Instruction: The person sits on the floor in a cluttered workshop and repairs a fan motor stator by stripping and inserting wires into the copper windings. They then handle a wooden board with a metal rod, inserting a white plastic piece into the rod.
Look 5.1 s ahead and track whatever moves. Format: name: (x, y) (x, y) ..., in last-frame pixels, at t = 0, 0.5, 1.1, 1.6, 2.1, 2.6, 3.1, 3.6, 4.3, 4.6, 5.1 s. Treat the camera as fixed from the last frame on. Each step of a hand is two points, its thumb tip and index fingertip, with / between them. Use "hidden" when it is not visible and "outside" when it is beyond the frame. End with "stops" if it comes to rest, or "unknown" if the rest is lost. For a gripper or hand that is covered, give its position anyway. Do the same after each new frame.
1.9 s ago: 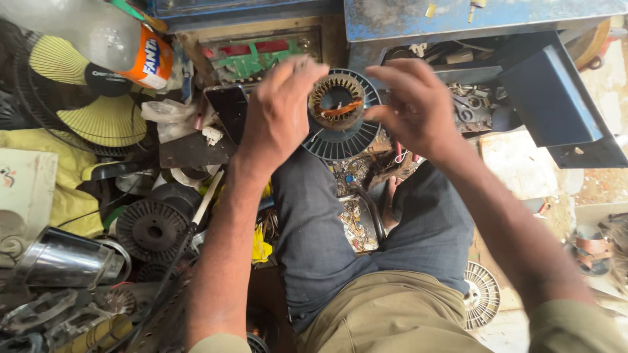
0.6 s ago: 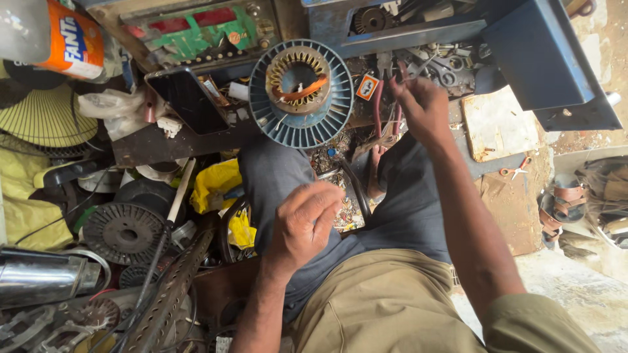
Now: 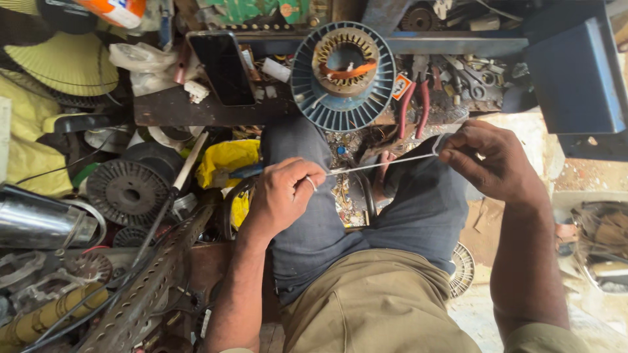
white binding thread: (383, 164) (431, 166) (408, 163) (415, 176) (400, 173) (399, 177) (377, 172) (374, 175) (404, 100) (373, 72) (367, 54)
left hand: (319, 174)/(321, 174) (303, 170)/(310, 161) (366, 173)/(371, 169) (398, 180)/(395, 178) (373, 179)/(367, 177) (374, 180)/(383, 168) (358, 181)/(366, 166) (370, 192)/(370, 175) (365, 145)/(356, 116) (346, 103)/(345, 82) (363, 80)/(352, 73)
right hand: (447, 157)/(447, 154) (442, 174)/(450, 166) (447, 159)/(451, 154) (433, 172)/(434, 166) (425, 168)/(429, 150) (382, 188)/(372, 166) (389, 174)/(386, 172) (381, 186)/(374, 175) (368, 60)/(356, 50) (375, 81)/(356, 68) (367, 76)/(355, 60)

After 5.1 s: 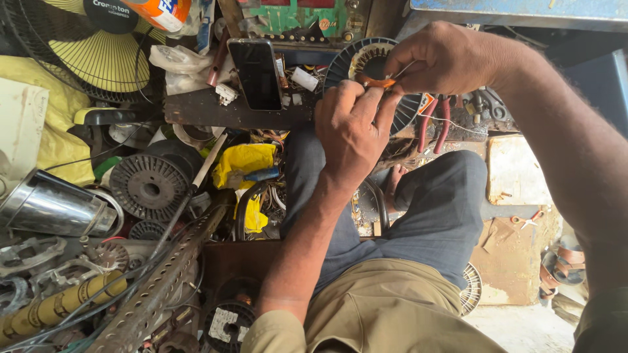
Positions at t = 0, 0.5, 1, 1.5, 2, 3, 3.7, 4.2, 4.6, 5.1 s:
fan motor stator with copper winding: (376, 71) (371, 73) (373, 78) (381, 74) (372, 71) (379, 76) (401, 88) (392, 83) (394, 81) (388, 89)
white binding thread: (400, 74) (389, 78) (394, 84) (393, 91) (390, 89) (392, 88) (416, 80) (409, 76) (406, 76) (399, 70)
left hand: (394, 98)/(384, 90) (382, 109)/(370, 100) (387, 107)/(383, 103) (400, 114)/(388, 101) (397, 104)/(387, 106) (392, 105)/(401, 98) (419, 73)/(415, 71) (404, 54)/(404, 38) (399, 54)/(393, 43) (401, 54)/(396, 44)
right hand: (396, 94)/(385, 79) (397, 96)/(381, 79) (406, 97)/(387, 79) (401, 88)/(389, 79) (395, 87)/(383, 79) (399, 87)/(385, 78) (410, 82)/(412, 67) (422, 68)/(419, 79) (426, 77)/(438, 73) (402, 94)/(403, 77)

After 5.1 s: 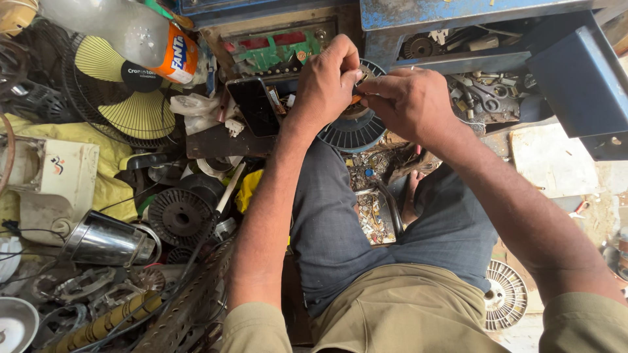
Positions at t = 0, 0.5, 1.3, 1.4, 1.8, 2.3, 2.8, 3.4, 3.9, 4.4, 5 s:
fan motor stator with copper winding: (355, 100) (352, 93) (348, 96) (347, 91) (353, 100) (354, 93) (356, 85) (363, 91) (356, 99) (353, 103) (367, 89)
white binding thread: (359, 82) (356, 91) (354, 105) (354, 105) (438, 118) (438, 118) (377, 86) (376, 94) (377, 88) (372, 96) (375, 87)
left hand: (361, 68)/(352, 61) (343, 94)/(349, 81) (344, 94)/(347, 92) (344, 100)/(350, 97) (358, 111)/(356, 110) (358, 110)/(351, 107) (371, 104)/(366, 100) (374, 94)/(367, 86) (372, 90)/(365, 83) (373, 89)/(366, 83) (361, 89)/(367, 72)
right hand: (365, 103)/(363, 88) (363, 100)/(357, 87) (359, 100)/(351, 96) (359, 99)/(351, 95) (359, 103)/(358, 99) (358, 102)/(355, 99) (379, 93)/(375, 80) (380, 97)/(381, 99) (374, 92)/(376, 88) (366, 99)/(363, 95) (371, 92)/(378, 87)

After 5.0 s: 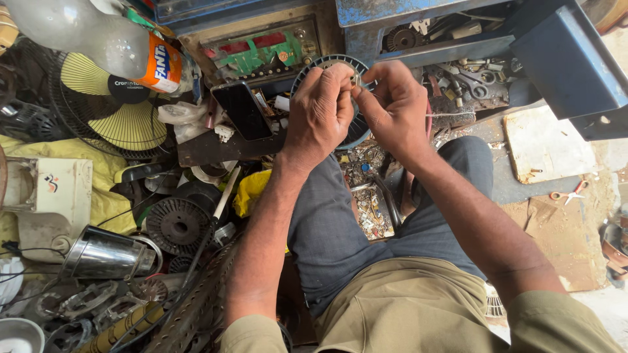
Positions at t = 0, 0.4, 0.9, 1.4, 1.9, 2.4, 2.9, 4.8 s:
fan motor stator with copper winding: (351, 88) (347, 95) (349, 81) (354, 78) (351, 87) (344, 88) (352, 84) (333, 84)
white binding thread: (359, 85) (354, 89) (435, 112) (360, 95) (357, 90) (355, 96) (352, 103) (443, 115)
left hand: (346, 88)/(349, 71) (349, 97)/(350, 81) (342, 76)/(341, 70) (357, 93)/(350, 95) (351, 88)/(347, 74) (350, 95)/(351, 80) (339, 77)/(341, 76) outside
right hand: (356, 90)/(363, 85) (363, 88)/(359, 91) (363, 110)/(358, 107) (358, 99)/(354, 94) (363, 95)/(365, 94) (366, 96)/(361, 97) (362, 111)/(362, 109) (356, 107)/(359, 104)

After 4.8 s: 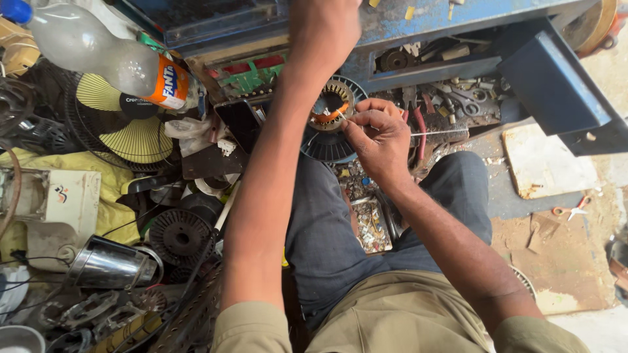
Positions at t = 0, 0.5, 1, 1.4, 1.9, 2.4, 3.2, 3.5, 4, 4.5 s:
fan motor stator with copper winding: (330, 106) (330, 106) (330, 106) (330, 106) (330, 106) (330, 106) (330, 106) (312, 121) (314, 111) (329, 108)
white binding thread: (427, 133) (418, 134) (419, 131) (418, 130) (422, 129) (419, 130) (403, 111) (355, 94) (341, 101) (397, 99)
small razor blade: hidden (323, 115) (332, 116) (332, 117) (332, 119) (338, 122) (273, 132) (274, 130) (275, 126) (277, 122)
left hand: outside (326, 121)/(322, 116) (334, 126)/(332, 119) (335, 125)/(334, 120) (336, 126)/(336, 123) (338, 127)/(334, 126) (275, 150)/(278, 137) (308, 139)/(302, 121) (315, 128)/(311, 134) (283, 137)/(284, 124)
right hand: (346, 125)/(349, 123) (341, 127)/(344, 125) (339, 127)/(342, 126) (338, 130)/(342, 129) (341, 129)/(345, 127) (342, 133)/(346, 132) (383, 101)/(384, 94) (328, 144)/(317, 127) (333, 111)/(315, 107) (408, 88)/(407, 78)

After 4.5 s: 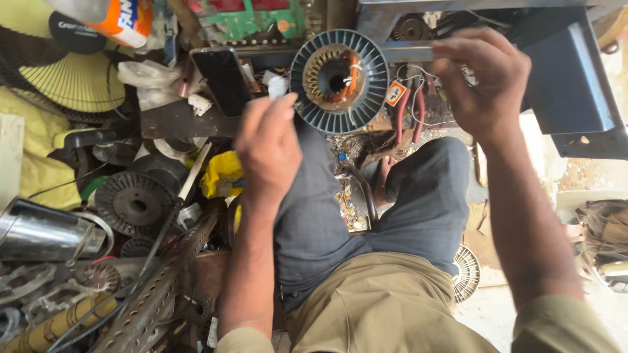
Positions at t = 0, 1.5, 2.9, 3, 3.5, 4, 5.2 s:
white binding thread: (424, 76) (425, 81) (427, 79) (437, 84) (403, 151) (354, 172) hidden
small razor blade: (279, 88) outside outside hidden hidden hidden hidden
left hand: (287, 109)/(292, 94) outside (352, 181)/(352, 168) (357, 177)/(356, 163) (396, 157)/(394, 153) (347, 191)/(345, 178) (406, 194)/(405, 181)
right hand: (439, 65)/(442, 52) (452, 83)/(451, 84) (452, 69)/(452, 66) (456, 71)/(456, 71) (423, 134)/(418, 137) (360, 178)/(352, 163) (434, 189)/(426, 169)

